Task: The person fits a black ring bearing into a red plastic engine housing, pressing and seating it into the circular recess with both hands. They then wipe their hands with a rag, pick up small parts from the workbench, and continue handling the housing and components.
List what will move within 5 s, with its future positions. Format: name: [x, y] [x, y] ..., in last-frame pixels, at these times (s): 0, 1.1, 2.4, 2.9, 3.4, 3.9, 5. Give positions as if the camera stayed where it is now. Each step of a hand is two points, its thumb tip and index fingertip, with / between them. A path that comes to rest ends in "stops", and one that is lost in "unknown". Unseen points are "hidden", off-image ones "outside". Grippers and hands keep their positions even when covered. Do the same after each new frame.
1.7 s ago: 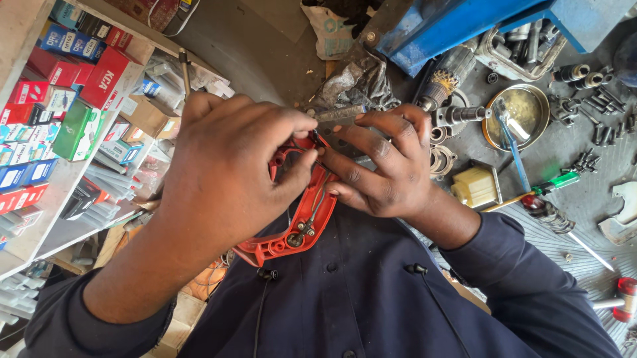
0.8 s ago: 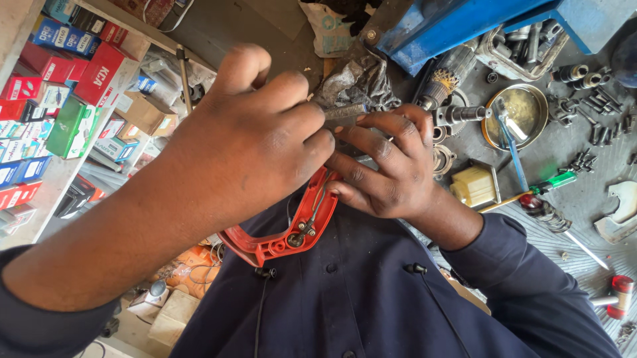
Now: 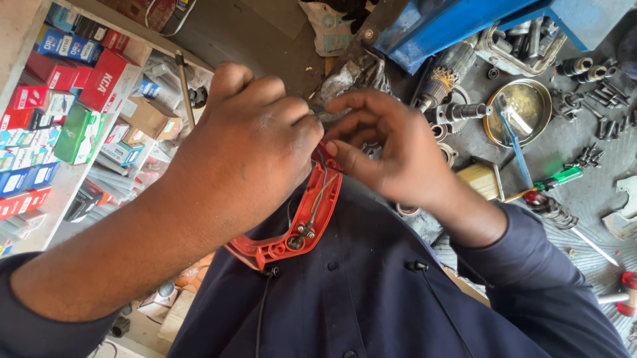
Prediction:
red plastic tool housing: [299, 211] [300, 210] [298, 212] [285, 188] [264, 167] [258, 191] [245, 194]
left hand: [299, 154]/[299, 146] [301, 143]/[289, 149] [305, 144]/[288, 137] [264, 194]/[257, 183] [310, 239]/[300, 219] [211, 169]/[212, 154] [257, 150]/[255, 133]
right hand: [332, 149]/[331, 121] [323, 157]/[313, 143] [320, 153]/[312, 141] [331, 178]/[321, 130] [326, 184]/[313, 159] [328, 181]/[328, 143] [279, 192]/[296, 141]

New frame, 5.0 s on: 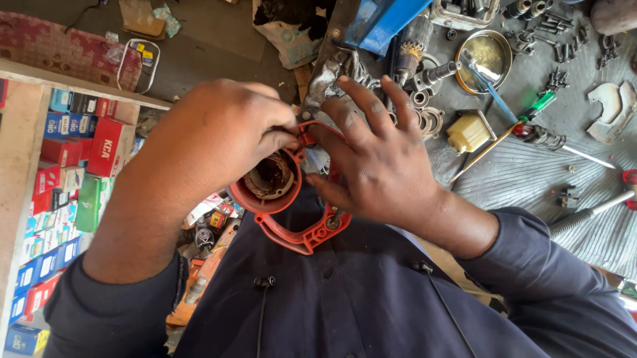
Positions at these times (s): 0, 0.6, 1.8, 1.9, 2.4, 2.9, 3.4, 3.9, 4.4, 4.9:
red plastic tool housing: [289, 184] [296, 187] [295, 189] [294, 187] [296, 188] [297, 188] [302, 186] [307, 188] [310, 199] [310, 202]
left hand: [289, 145]/[283, 132] [309, 139]/[299, 122] [300, 147]/[293, 98] [302, 148]/[295, 102] [301, 142]/[294, 107] [301, 142]/[297, 109] [307, 139]/[302, 135] [313, 165]/[299, 146] [312, 171]/[310, 143] [324, 195]/[305, 147]
right hand: [314, 176]/[317, 129] [337, 146]/[319, 127] [321, 129]/[322, 98] [320, 130]/[321, 99] [319, 139]/[319, 110] [315, 137]/[310, 101] [343, 133]/[341, 112] [344, 151]/[338, 138] [340, 158]/[332, 140] [337, 177]/[330, 144]

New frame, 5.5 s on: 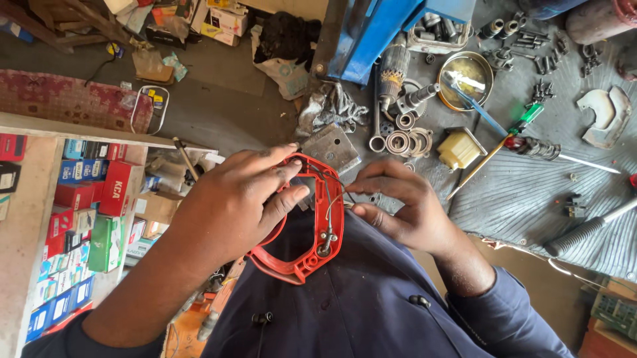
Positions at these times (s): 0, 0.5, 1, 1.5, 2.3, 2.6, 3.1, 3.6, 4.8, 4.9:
red plastic tool housing: [302, 217] [286, 208] [302, 209] [279, 201] [283, 203] [284, 200] [284, 207] [290, 232] hidden hidden
left hand: [304, 197]/[294, 166] [321, 208]/[321, 180] [319, 215]/[320, 188] [321, 213]/[313, 209] [337, 216]/[331, 214] [333, 237]/[327, 234] [336, 216]/[336, 203] [388, 340]/[402, 336] [602, 270]/[614, 258] [605, 264]/[622, 256]
right hand: [358, 211]/[351, 191] [353, 204]/[344, 195] [351, 211]/[337, 184] [355, 211]/[337, 184] [378, 226]/[341, 180] [368, 242]/[336, 188] [343, 259]/[337, 193] [384, 292]/[401, 234] outside outside

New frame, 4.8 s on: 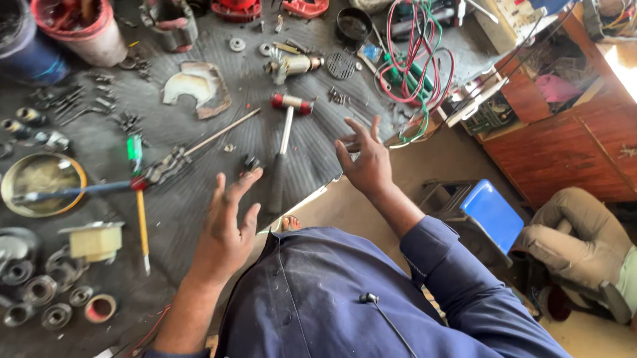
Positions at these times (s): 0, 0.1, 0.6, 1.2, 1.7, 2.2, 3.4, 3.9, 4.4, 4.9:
small dark screw: hidden hidden hidden [309, 161] [316, 165] [310, 167] [308, 162] [273, 175] [236, 189] [236, 189]
left hand: [260, 210]/[258, 193] [263, 200]/[262, 184] [274, 178]/[268, 163] [306, 164]/[310, 164] [316, 162]/[315, 162] [310, 165]/[308, 163] [307, 162]/[307, 158] [237, 185]/[233, 182] [218, 201]/[208, 187] [123, 206]/[112, 207]
right hand: [334, 150]/[341, 125] [343, 132]/[348, 113] [319, 100]/[319, 92] [318, 162]/[316, 145] [339, 100]/[343, 92] [344, 97]/[341, 92] [336, 97]/[337, 90] [315, 127]/[313, 126] [260, 169]/[239, 146] [251, 176]/[237, 154]

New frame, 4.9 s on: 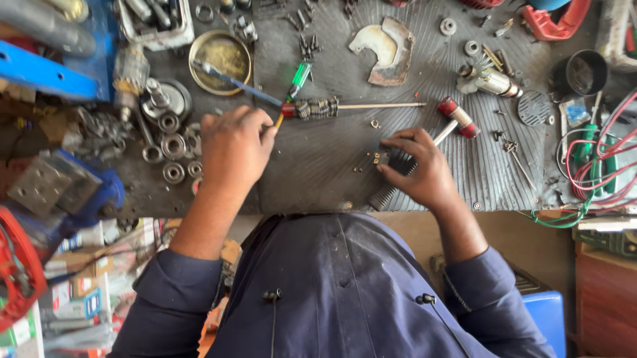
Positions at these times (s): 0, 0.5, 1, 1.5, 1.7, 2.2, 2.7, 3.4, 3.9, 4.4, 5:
small black trigger switch: [381, 157] [344, 176] [318, 191] [353, 175] [370, 173] [397, 164] [404, 156] [423, 148] [415, 168] [412, 178] [417, 175]
blue toothbrush: [239, 85] [256, 92] [192, 81] [196, 97] [193, 89] [359, 179] [382, 171] [388, 168] [374, 181] stops
left hand: [271, 130]/[264, 127] [245, 95]/[251, 80] [197, 76]/[188, 71] [195, 111]/[193, 96] [194, 118]/[189, 97] [341, 198]/[345, 181] [360, 198]/[369, 179] [367, 195]/[375, 177] [355, 187]/[359, 181] [370, 187]/[359, 183] [375, 185]/[361, 181]
right hand: [382, 170]/[384, 144] [347, 179]/[343, 164] [313, 206]/[316, 178] [344, 193]/[345, 155] [368, 191]/[375, 147] [395, 180]/[425, 132] [405, 168]/[447, 122] [417, 167]/[453, 126] [415, 184]/[430, 148] [413, 199]/[421, 156] [436, 198]/[406, 164]

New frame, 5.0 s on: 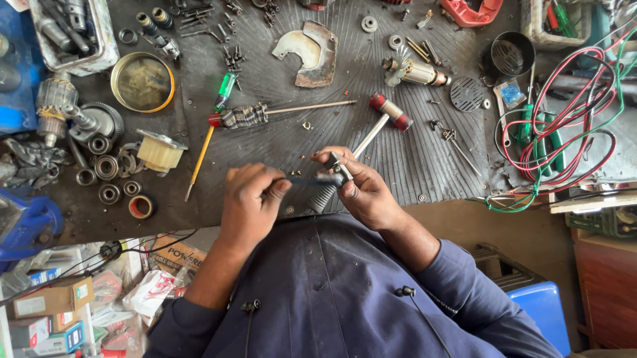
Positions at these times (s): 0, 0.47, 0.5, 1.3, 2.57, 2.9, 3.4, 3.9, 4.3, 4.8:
small black trigger switch: [339, 169] [339, 164] [338, 164] [344, 170] [341, 180] [336, 178] [331, 175] [341, 172] [338, 175] [333, 181]
blue toothbrush: [304, 181] [308, 175] [306, 173] [305, 172] [305, 188] [289, 185] [308, 190] [314, 197] [309, 196] [310, 203]
left hand: [295, 184]/[284, 182] [291, 179]/[279, 182] [290, 178]/[279, 181] [288, 176]/[273, 177] [289, 196]/[279, 195] [274, 192]/[266, 192] [280, 189]/[269, 191] [293, 203]/[282, 204] [291, 208]/[278, 211] [287, 210]/[271, 217]
right hand: [348, 190]/[322, 159] [327, 182]/[334, 145] [328, 182]/[335, 146] [333, 186]/[336, 151] [340, 206]/[325, 166] [342, 201]/[323, 166] [323, 198]/[322, 159] [326, 190]/[335, 152] [333, 194]/[340, 162] [326, 198]/[335, 168]

